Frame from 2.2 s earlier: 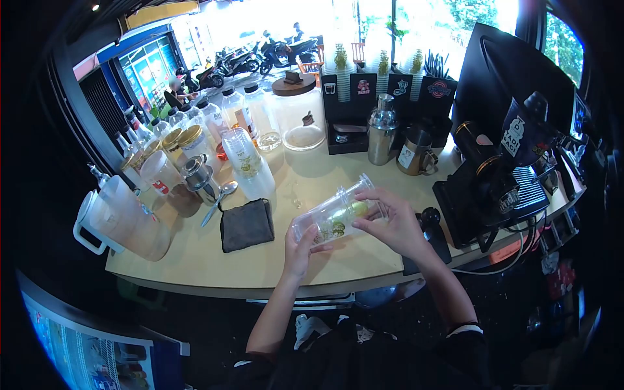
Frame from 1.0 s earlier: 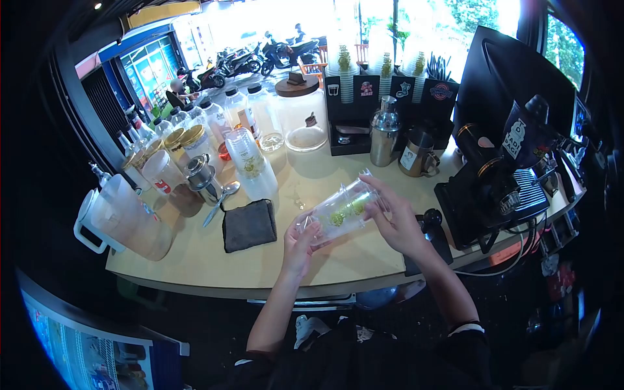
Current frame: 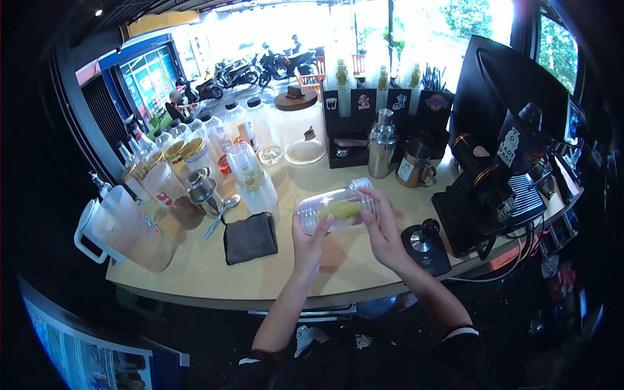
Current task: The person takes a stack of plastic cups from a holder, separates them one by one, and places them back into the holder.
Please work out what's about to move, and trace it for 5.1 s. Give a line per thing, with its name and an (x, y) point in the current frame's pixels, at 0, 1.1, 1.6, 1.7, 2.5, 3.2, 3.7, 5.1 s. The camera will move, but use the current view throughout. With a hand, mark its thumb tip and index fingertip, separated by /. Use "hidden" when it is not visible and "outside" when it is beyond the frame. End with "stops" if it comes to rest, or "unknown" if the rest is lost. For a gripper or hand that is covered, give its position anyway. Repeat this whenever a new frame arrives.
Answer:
stack of clear printed plastic cups: (335, 208) (386, 44) (377, 54) (377, 58) (378, 64) stops
stack of clear printed plastic cups: (248, 170) (248, 170) (248, 170) (248, 170) (248, 170) (251, 173) (249, 153) (331, 233)
left hand: (329, 215)/(317, 201) (350, 108)/(331, 81) (346, 116)/(333, 85) (347, 116)/(333, 85) (269, 161)/(263, 148) (257, 207)/(235, 176) (254, 200)/(234, 173) (308, 256)/(295, 230)
right hand: (363, 210)/(359, 187) (378, 40)/(401, 16) (367, 49)/(376, 28) (366, 53)/(376, 32) (288, 135)/(289, 121) (247, 199)/(252, 161) (237, 185)/(251, 148) (382, 226)/(375, 215)

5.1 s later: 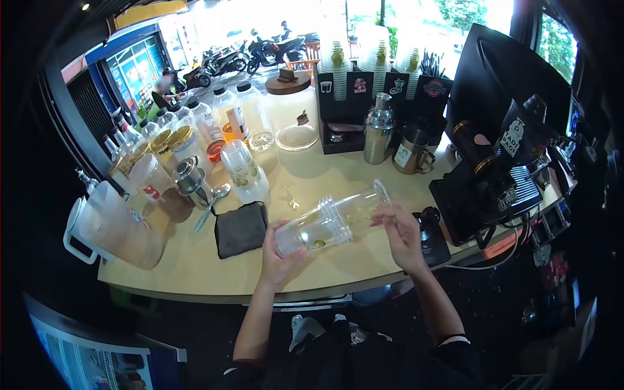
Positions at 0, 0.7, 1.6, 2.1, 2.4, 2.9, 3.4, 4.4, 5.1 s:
stack of clear printed plastic cups: (330, 222) (333, 224) (347, 227) (342, 232) (343, 234) (341, 236) (340, 236) (347, 214) (346, 212)
left hand: (306, 247)/(290, 220) (305, 258)/(288, 227) (339, 249)/(320, 213) (322, 250)/(333, 228) (332, 258)/(334, 224) (320, 247)/(339, 236) (320, 242)/(337, 232) (331, 254)/(307, 215) (331, 249)/(305, 209)
right hand: (383, 215)/(376, 203) (381, 223)/(379, 203) (376, 219)/(376, 193) (383, 215)/(369, 203) (384, 218)/(367, 189) (380, 201)/(365, 183) (369, 212)/(356, 192) (387, 213)/(390, 194) (388, 217)/(391, 201)

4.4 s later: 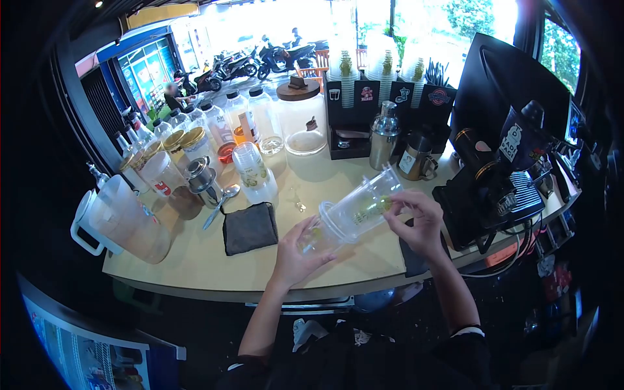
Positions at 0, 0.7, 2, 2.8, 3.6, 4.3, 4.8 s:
left hand: (335, 252)/(313, 214) (335, 247)/(311, 208) (342, 242)/(326, 211) (344, 243)/(329, 212) (325, 241)/(306, 205) (337, 241)/(321, 211) (324, 219)/(325, 208)
right hand: (388, 214)/(391, 195) (389, 217)/(392, 202) (395, 208)/(388, 187) (386, 209)/(391, 181) (394, 207)/(398, 189) (390, 210)/(388, 186) (379, 209)/(386, 174)

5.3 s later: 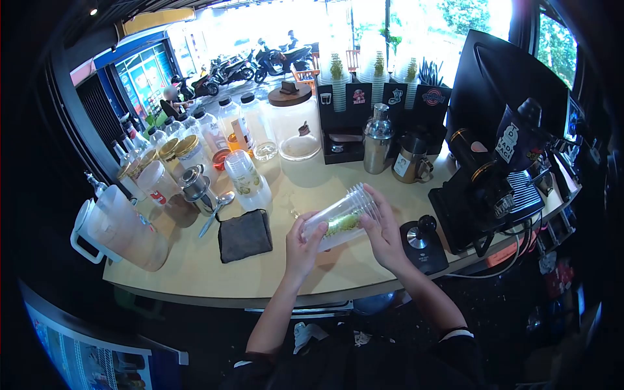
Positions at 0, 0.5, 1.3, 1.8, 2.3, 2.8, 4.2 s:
stack of clear printed plastic cups: (339, 218) (326, 209) (350, 147) (336, 20) (331, 45) (330, 51) (333, 53)
left hand: (324, 221)/(323, 213) (321, 214)/(315, 201) (364, 173)/(341, 127) (337, 104)/(319, 77) (334, 112)/(324, 82) (330, 111)/(323, 80) (240, 206)/(224, 176)
right hand: (362, 214)/(364, 185) (352, 220)/(368, 183) (341, 162)/(362, 106) (320, 14)/outside (316, 41)/(329, 17) (320, 52)/(335, 20) (233, 200)/(243, 167)

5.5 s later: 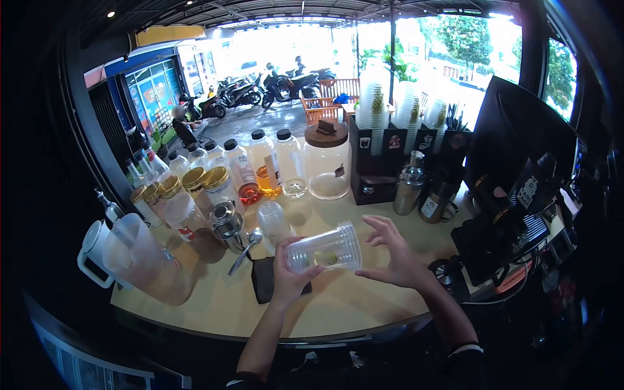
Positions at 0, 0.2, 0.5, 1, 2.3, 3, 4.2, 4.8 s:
stack of clear printed plastic cups: (324, 251) (355, 263) (369, 277) (373, 272) (384, 271) (390, 268) (385, 262) (389, 273)
left hand: (324, 267)/(299, 236) (357, 286)/(335, 252) (367, 301)/(348, 271) (348, 284)/(339, 267) (358, 281)/(360, 272) (348, 282)/(360, 276) (359, 281)/(356, 267) (375, 300)/(356, 272)
right hand: (363, 268)/(361, 220) (386, 267)/(377, 255) (403, 271)/(391, 273) (417, 261)/(412, 244) (413, 272)/(411, 259) (432, 254)/(430, 230) (416, 252)/(412, 235) (412, 264)/(412, 244)

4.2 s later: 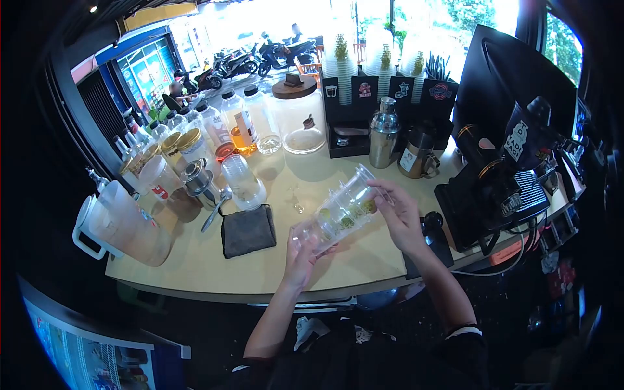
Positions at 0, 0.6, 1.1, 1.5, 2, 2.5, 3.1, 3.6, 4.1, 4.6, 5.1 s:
left hand: (312, 231)/(314, 218) (330, 254)/(307, 221) (320, 242)/(310, 220) (312, 227)/(319, 220) (315, 226)/(321, 221) (315, 227)/(321, 224) (312, 227)/(322, 222) (308, 223)/(326, 221) (315, 225)/(326, 220) stops
right hand: (373, 200)/(367, 179) (366, 213)/(367, 190) (374, 200)/(374, 184) (374, 203)/(370, 171) (368, 205)/(365, 174) (372, 198)/(362, 177) (374, 196)/(365, 180) (388, 192)/(369, 180) (375, 200)/(369, 183) (376, 203)/(370, 185) (383, 189)/(373, 157)

